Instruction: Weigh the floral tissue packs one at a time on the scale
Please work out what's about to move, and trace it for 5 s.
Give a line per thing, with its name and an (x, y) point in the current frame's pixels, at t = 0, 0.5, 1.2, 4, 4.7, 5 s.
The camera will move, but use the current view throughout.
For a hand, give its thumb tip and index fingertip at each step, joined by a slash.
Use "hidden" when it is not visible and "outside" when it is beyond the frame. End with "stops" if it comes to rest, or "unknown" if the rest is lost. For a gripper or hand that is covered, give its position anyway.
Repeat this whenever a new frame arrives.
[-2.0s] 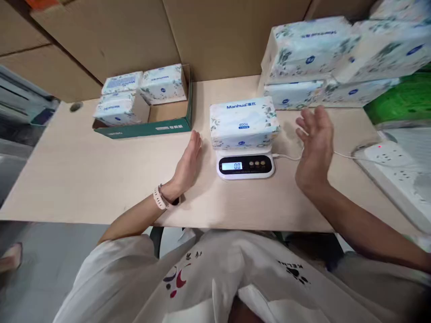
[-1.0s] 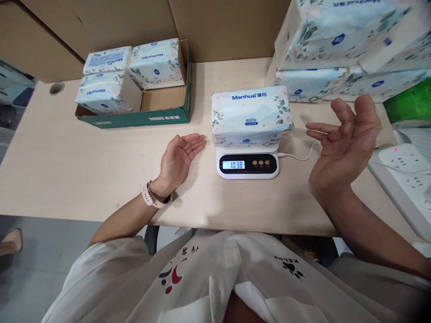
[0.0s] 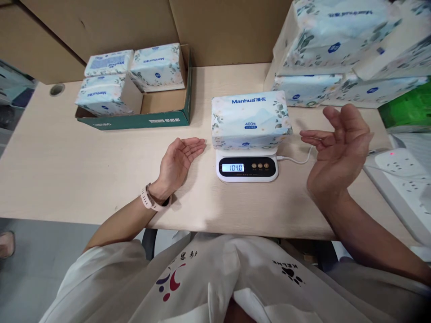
floral tissue pack: (333, 38) (333, 38) (333, 38) (261, 107) (255, 117) (255, 117)
left hand: (179, 130)/(199, 140) (179, 130)/(199, 140) (179, 130)/(199, 140) (230, 116)/(239, 94) (187, 133)/(196, 129) (186, 133)/(196, 132)
right hand: (370, 134)/(341, 105) (370, 134)/(340, 105) (363, 134)/(339, 106) (291, 136)/(291, 102) (335, 129)/(320, 109) (366, 124)/(343, 105)

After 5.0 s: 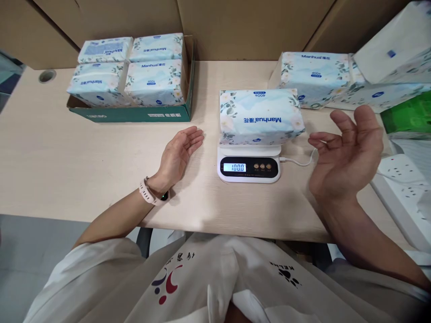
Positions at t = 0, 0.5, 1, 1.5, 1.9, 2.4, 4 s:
right hand: (376, 128)/(351, 107) (363, 131)/(337, 112) (361, 131)/(334, 113) (363, 131)/(338, 114) (363, 132)/(339, 114) (363, 132)/(339, 114) (287, 116)/(266, 118)

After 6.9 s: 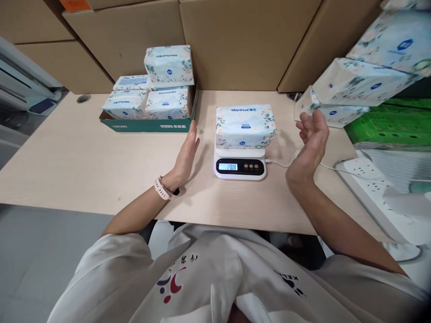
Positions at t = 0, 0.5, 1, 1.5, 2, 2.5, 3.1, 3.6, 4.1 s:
floral tissue pack: (244, 126) (244, 126) (244, 126) (244, 126) (244, 126) (244, 126) (244, 126) (217, 100) (170, 56)
left hand: (193, 128)/(197, 116) (191, 128)/(205, 119) (190, 127)/(205, 120) (191, 128)/(206, 120) (192, 128)/(208, 121) (193, 130)/(208, 123) (196, 133)/(208, 129) unknown
right hand: (319, 134)/(312, 110) (319, 137)/(312, 113) (321, 138)/(312, 113) (327, 138)/(313, 113) (325, 138)/(316, 111) (322, 139)/(313, 110) (297, 127)/(278, 120) unknown

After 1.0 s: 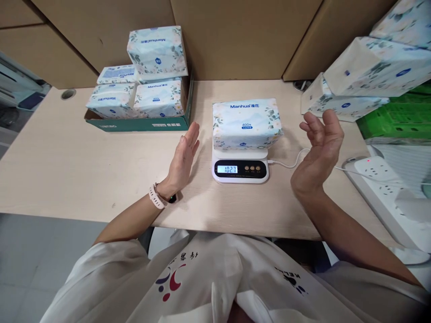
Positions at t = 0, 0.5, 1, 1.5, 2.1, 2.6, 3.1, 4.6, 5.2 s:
floral tissue pack: (246, 124) (246, 124) (246, 124) (246, 124) (246, 124) (213, 96) (151, 46) (147, 74) (147, 74)
floral tissue pack: outside outside outside outside outside outside outside outside (245, 115)
left hand: (182, 132)/(200, 119) (183, 132)/(202, 120) (185, 132)/(204, 121) (186, 134)/(204, 122) (190, 135)/(205, 128) unknown
right hand: (333, 142)/(324, 111) (341, 143)/(325, 111) (339, 143)/(328, 109) (335, 143)/(325, 107) (305, 127)/(282, 116) unknown

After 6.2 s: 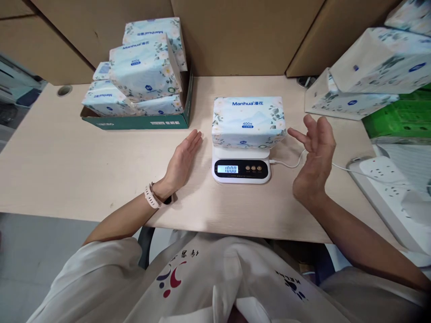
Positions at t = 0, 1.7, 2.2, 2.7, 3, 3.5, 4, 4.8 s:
floral tissue pack: (248, 122) (248, 122) (248, 122) (248, 122) (248, 122) (248, 122) (218, 100) (60, 57)
left hand: (185, 137)/(200, 129) (185, 142)/(202, 124) (184, 141)/(201, 123) (183, 140)/(200, 122) (184, 139)/(199, 123) (188, 130)/(198, 118) (175, 106)/(181, 69) (40, 41)/(51, 31)
right hand: (308, 162)/(324, 122) (321, 157)/(317, 118) unknown

